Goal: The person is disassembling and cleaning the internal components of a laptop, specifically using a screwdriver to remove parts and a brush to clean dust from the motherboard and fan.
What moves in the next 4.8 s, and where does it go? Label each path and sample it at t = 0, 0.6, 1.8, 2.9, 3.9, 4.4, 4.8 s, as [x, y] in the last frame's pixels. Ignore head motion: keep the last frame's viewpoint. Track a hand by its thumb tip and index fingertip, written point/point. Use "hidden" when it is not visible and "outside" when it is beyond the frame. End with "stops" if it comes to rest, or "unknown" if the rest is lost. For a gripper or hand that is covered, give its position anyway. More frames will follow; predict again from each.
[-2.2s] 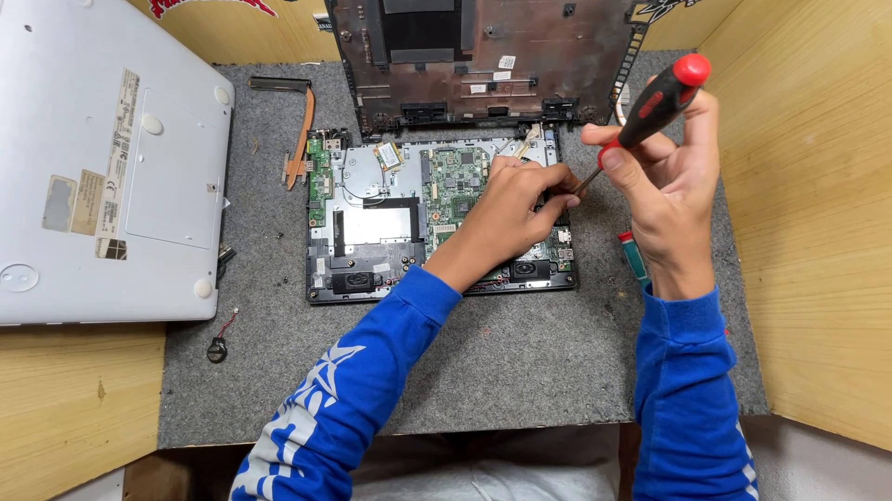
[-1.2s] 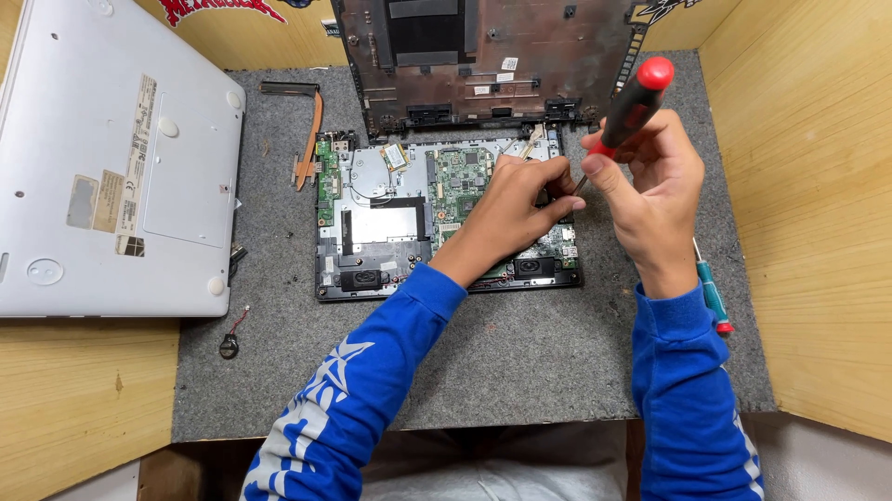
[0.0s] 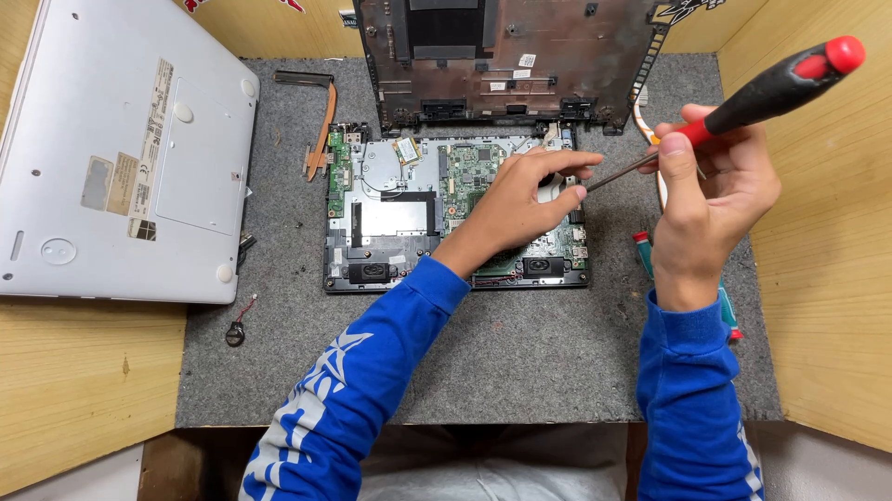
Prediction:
red and black screwdriver: [725, 120] [740, 133] [690, 146] [648, 148] [642, 148] [629, 151] [605, 130]
left hand: [580, 189]/[602, 158] [524, 188]/[543, 165] [285, 282]/[276, 258] [324, 228]/[324, 228] [493, 193]/[496, 182] [491, 185]/[491, 180] [509, 183]/[527, 170]
right hand: [673, 133]/[689, 115] [693, 133]/[713, 116] [633, 146]/[652, 139] [595, 156]/[616, 142] [590, 158]/[606, 144] [575, 163]/[594, 147] [553, 153]/[569, 128]

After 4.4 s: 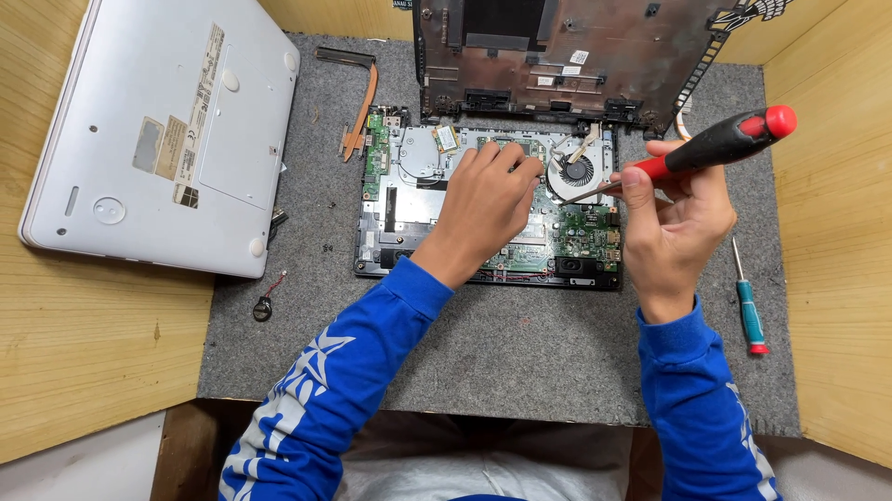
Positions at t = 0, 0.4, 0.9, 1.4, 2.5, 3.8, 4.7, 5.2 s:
red and black screwdriver: [690, 156] [668, 133] [659, 133] [655, 117] [634, 123] [749, 130] [685, 145] [708, 137]
left hand: [532, 180]/[532, 175] [555, 179]/[575, 168] [578, 194]/[592, 191] [589, 181]/[597, 180] [605, 188]/[580, 184] [579, 199]/[571, 186] [310, 252]/[312, 228] [343, 240]/[332, 212]
right hand: [631, 164]/[653, 150] [611, 152]/[629, 128] [605, 152]/[636, 125] [616, 152]/[616, 114] [583, 159]/[592, 130] [684, 143]/[691, 114] [629, 150]/[642, 124] [649, 144]/[663, 119]

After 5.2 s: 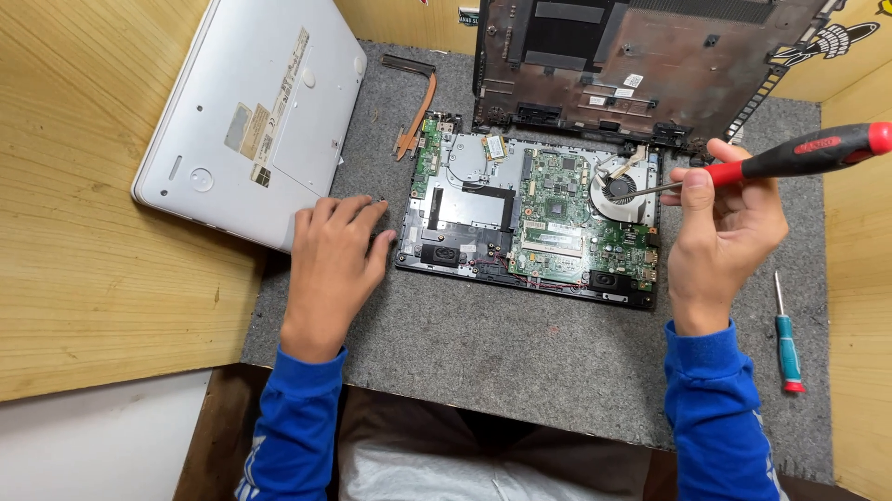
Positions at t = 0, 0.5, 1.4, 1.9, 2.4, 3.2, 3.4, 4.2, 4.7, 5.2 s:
red and black screwdriver: [760, 166] [761, 151] [702, 163] [735, 166] [725, 160] [669, 100] [656, 97] [674, 107] [666, 107] [649, 94]
left hand: [391, 232]/[384, 206] [393, 216]/[382, 179] [375, 202]/[375, 172] [382, 176]/[399, 159] [589, 161]/[605, 157] [615, 180]/[616, 170] [617, 181]/[604, 178] [620, 175]/[601, 186] [618, 173]/[620, 177] [614, 159]/[618, 161]
right hand: [698, 168]/[714, 145] [699, 155]/[715, 134] [642, 167]/[666, 147] [669, 165]/[694, 146] [666, 164]/[680, 143] [625, 110]/[645, 87] [622, 120]/[670, 85] [617, 137]/[630, 102] [621, 134]/[661, 102] [618, 131]/[638, 84]

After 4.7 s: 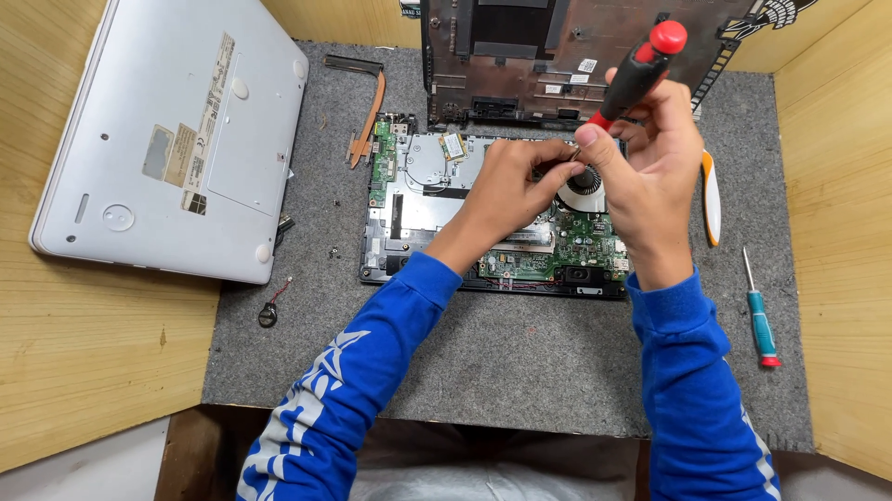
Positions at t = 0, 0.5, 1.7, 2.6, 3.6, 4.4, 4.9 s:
red and black screwdriver: [623, 93] [604, 80] [642, 94] [648, 126] [641, 119] [628, 115] [644, 115]
left hand: [581, 164]/[583, 168] [575, 150]/[579, 152] [591, 167]/[560, 169] [579, 196]/[593, 169] [600, 191]/[572, 195] [587, 180]/[598, 173] [590, 181]/[594, 177]
right hand: [579, 124]/[617, 88] [576, 121]/[591, 69] [580, 126]/[592, 91] [590, 158]/[597, 123] [626, 141]/[612, 119] [588, 167]/[612, 95] [607, 151]/[614, 107]

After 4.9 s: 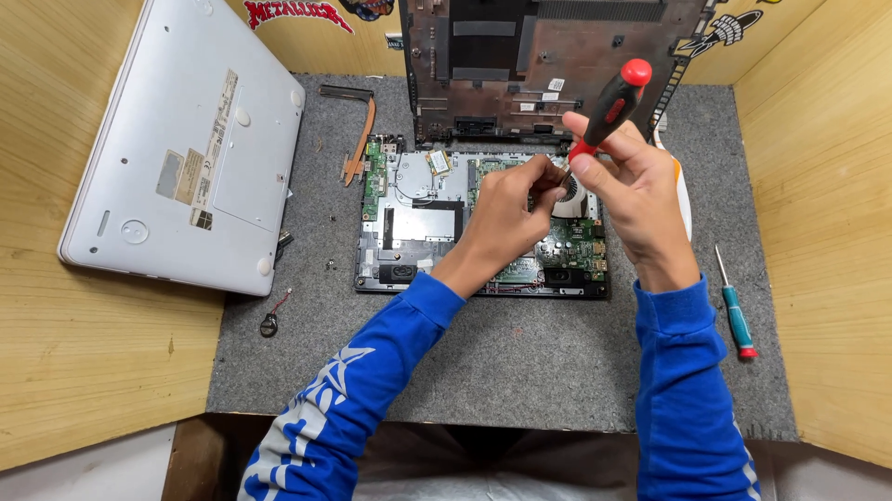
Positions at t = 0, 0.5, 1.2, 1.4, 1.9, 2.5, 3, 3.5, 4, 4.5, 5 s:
red and black screwdriver: [599, 125] [580, 130] [595, 137] [595, 139] [584, 134] [554, 133] [582, 124] [603, 132] stops
left hand: [561, 187]/[563, 183] [558, 184]/[567, 179] [581, 196]/[573, 178] [546, 136]/[534, 46] [625, 148]/[557, 106] [612, 141]/[590, 95] [587, 139]/[600, 64] [588, 149]/[610, 111] [606, 154]/[626, 125] [601, 157]/[614, 134] [604, 158]/[619, 134]
right hand: [570, 159]/[575, 120] [569, 158]/[581, 125] [566, 162]/[553, 152] [575, 161]/[559, 149] [566, 175]/[572, 169] [550, 172]/[583, 150] [573, 157]/[586, 161] [584, 158]/[574, 133] [582, 159]/[578, 138] [573, 163]/[571, 148] [578, 164]/[574, 146]

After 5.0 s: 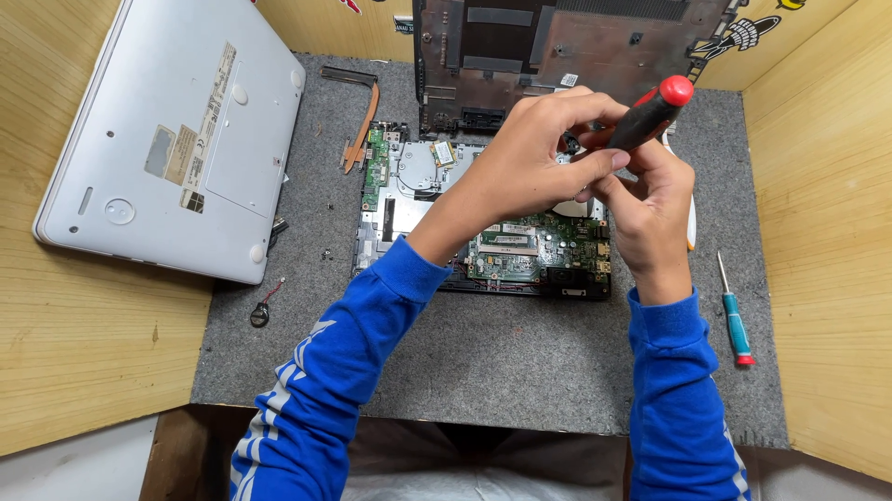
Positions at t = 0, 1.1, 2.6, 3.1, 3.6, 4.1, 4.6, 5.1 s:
red and black screwdriver: [623, 136] [621, 118] [716, 106] [658, 166] [647, 183] [684, 130] [694, 88] [674, 90]
left hand: [622, 158]/[639, 134] [626, 139]/[638, 70] [564, 190]/[573, 187] [303, 251]/[315, 231] [338, 239]/[342, 225] [544, 214]/[532, 159] [550, 201]/[529, 146] [541, 186]/[550, 162]
right hand: [592, 164]/[588, 144] [602, 155]/[602, 154] [679, 132]/[682, 105] [658, 177]/[662, 175] [644, 194]/[654, 184] [656, 141]/[676, 122] [653, 92]/[696, 93] [638, 93]/[681, 91]

